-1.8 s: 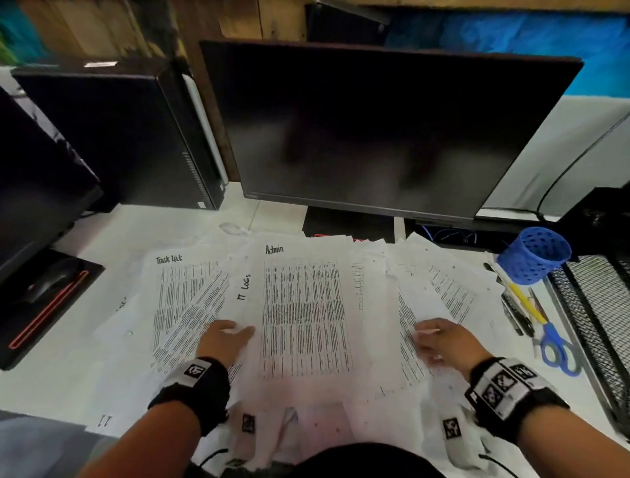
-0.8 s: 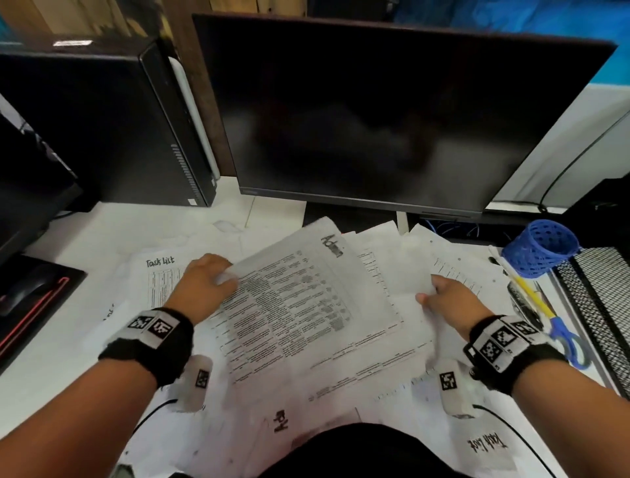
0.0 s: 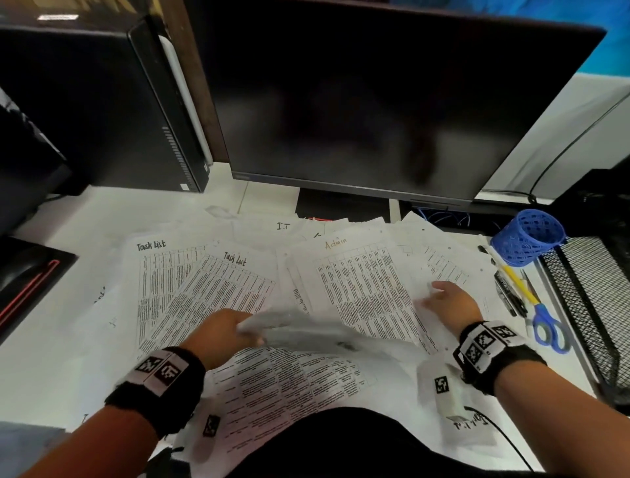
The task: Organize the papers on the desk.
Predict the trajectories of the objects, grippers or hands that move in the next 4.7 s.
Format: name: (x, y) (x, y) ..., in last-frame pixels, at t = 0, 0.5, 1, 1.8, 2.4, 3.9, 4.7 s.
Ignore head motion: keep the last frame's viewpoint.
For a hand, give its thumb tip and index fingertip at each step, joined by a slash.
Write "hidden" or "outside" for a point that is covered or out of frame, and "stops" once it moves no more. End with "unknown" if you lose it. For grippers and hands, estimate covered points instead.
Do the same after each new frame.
paper stack headed Admin: (320, 337) (314, 349) (305, 288) (318, 330) (325, 319) (355, 236) (341, 238)
left hand: (266, 337)/(266, 342) (261, 353)/(256, 340) (256, 277)/(252, 268) (266, 363)/(265, 321) (271, 333)/(270, 306) (296, 238)/(268, 193) (290, 231)/(272, 206)
right hand: (422, 301)/(431, 287) (414, 312)/(424, 315) (381, 304)/(377, 295) (431, 322)/(444, 305) (453, 289)/(450, 270) (417, 247)/(420, 219) (428, 181)/(460, 117)

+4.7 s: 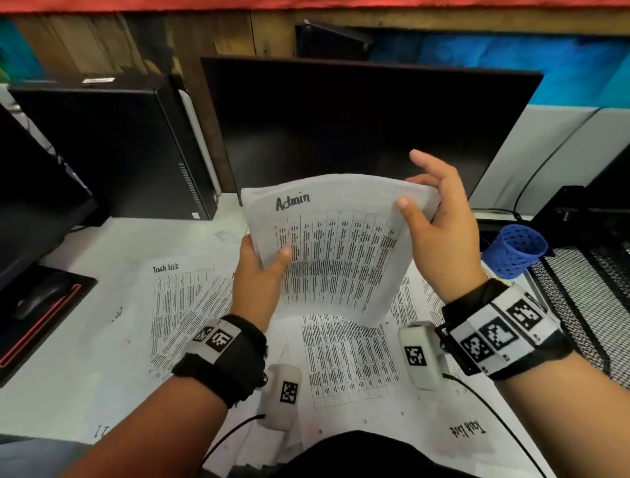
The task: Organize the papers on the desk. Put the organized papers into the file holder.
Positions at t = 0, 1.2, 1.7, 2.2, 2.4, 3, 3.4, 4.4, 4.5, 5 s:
paper stack headed Admin: (335, 251) (372, 234) hidden hidden hidden hidden outside hidden hidden hidden
paper stack headed IT Logs: (349, 355) (349, 355) (349, 355) (349, 355) (349, 355) (349, 355) (349, 355) (349, 331) (352, 332) (344, 337)
printed sheets headed Task List: (197, 315) (197, 315) (197, 315) (197, 315) (197, 315) (197, 315) (197, 315) (230, 349) (233, 348) (218, 351)
left hand: (289, 245)/(274, 225) (328, 257)/(334, 251) unknown
right hand: (400, 198)/(420, 146) (456, 272)/(445, 268) unknown

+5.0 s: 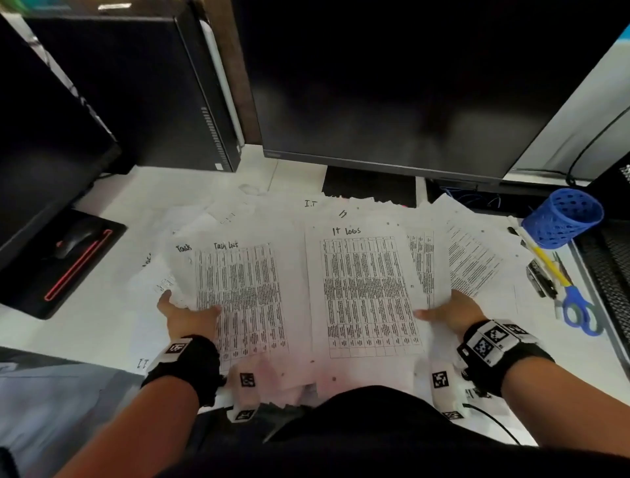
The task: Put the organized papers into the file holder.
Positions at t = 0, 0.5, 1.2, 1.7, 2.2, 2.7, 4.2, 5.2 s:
paper stack headed IT Logs: (368, 296) (403, 276) (356, 272) (412, 293) (410, 299) (411, 300) (410, 297) (383, 258)
printed sheets headed Task List: (241, 301) (201, 274) (280, 224) hidden hidden hidden hidden hidden
printed sheets labelled I.T.: hidden hidden (220, 290) (256, 298) (250, 311) (253, 332) (276, 300) (265, 240)
left hand: (217, 308)/(179, 296) (164, 275)/(152, 297) (297, 270)/(305, 254) (238, 277)/(220, 250) (224, 266)/(226, 263) (261, 298)/(281, 266) (251, 278)/(233, 267) (252, 232)/(244, 220)
right hand: (410, 315)/(424, 309) (445, 310)/(445, 300) (389, 283)/(390, 274) (449, 304)/(448, 301) (446, 312)/(449, 307) (446, 312)/(448, 307) (443, 307)/(447, 308) (409, 274)/(414, 259)

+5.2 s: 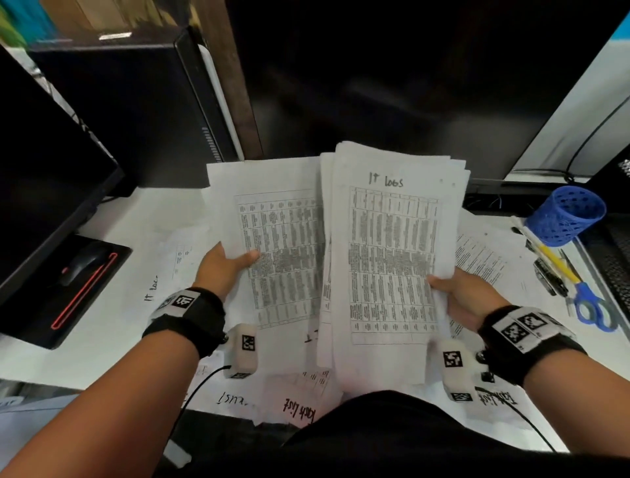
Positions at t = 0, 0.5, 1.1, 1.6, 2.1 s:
paper stack headed IT Logs: (392, 266) (328, 239) (400, 199) (384, 228) (410, 220)
left hand: (261, 248)/(251, 237) (252, 191)/(270, 198) (355, 187)/(320, 156) (355, 223)/(349, 204) (383, 221)/(380, 202)
right hand: (420, 281)/(422, 265) (381, 249)/(372, 244) (461, 221)/(482, 182) (499, 153)/(504, 112) (510, 207)/(512, 179)

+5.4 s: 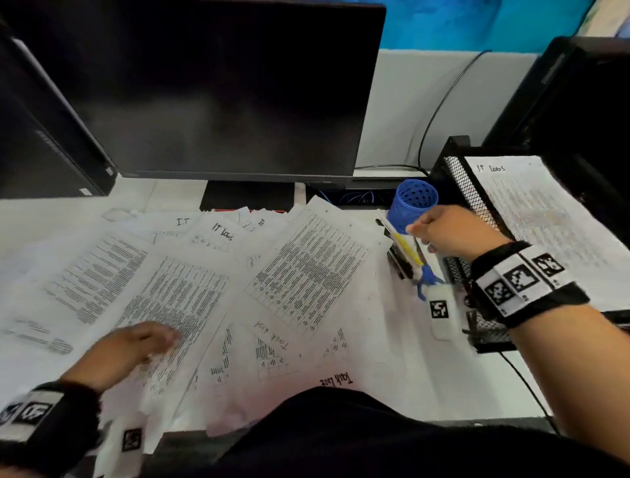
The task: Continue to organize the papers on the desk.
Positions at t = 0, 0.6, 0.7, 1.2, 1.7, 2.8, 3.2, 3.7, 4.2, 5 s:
sheets with bold Task List label: (172, 315) (151, 330) (152, 328) (106, 315) (96, 322) (82, 281) (122, 250) hidden hidden hidden
paper stack with faint Task List label: (310, 271) (296, 266) (302, 265) (286, 303) (275, 302) (222, 276) (191, 284) (259, 301) (271, 304) (282, 274)
paper stack headed H.R.: (89, 281) (89, 281) (89, 281) (89, 281) (89, 281) (89, 281) (89, 281) (129, 314) (154, 346) (204, 317)

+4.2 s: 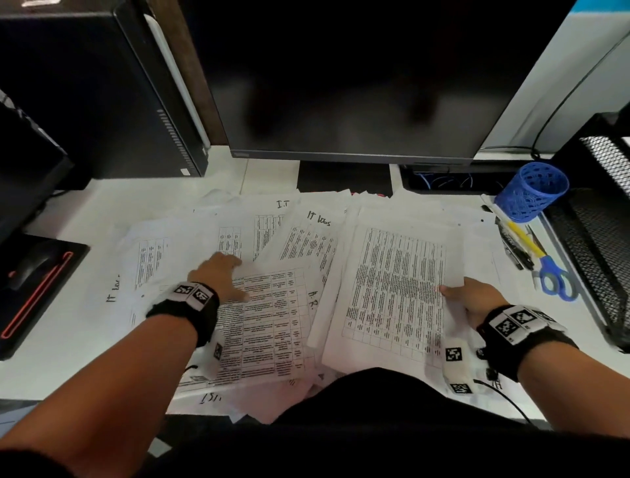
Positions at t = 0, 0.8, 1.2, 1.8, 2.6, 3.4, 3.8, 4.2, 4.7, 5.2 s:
paper stack with faint Task List label: (396, 291) (443, 260) (427, 249) (397, 295) (419, 282) hidden hidden hidden hidden hidden
paper stack headed H.R.: (251, 325) (299, 300) (300, 301) (260, 281) (339, 295) (362, 296) (356, 294) (374, 299) (356, 257) (373, 233)
left hand: (254, 298)/(238, 261) (270, 272)/(252, 274) (277, 286)/(243, 272) (228, 264)/(209, 265) (312, 272)/(280, 268) (336, 274)/(293, 269) (332, 279)/(300, 264) (345, 281)/(328, 272) (326, 250)/(304, 246) (348, 232)/(331, 209)
right hand: (436, 292)/(442, 290) (470, 265)/(462, 256) (459, 250)/(449, 243) (421, 285)/(438, 280) (443, 272)/(441, 271) (418, 269)/(415, 280) (450, 285)/(453, 281) (446, 276)/(464, 281) (473, 241)/(478, 244) (472, 208)/(447, 222)

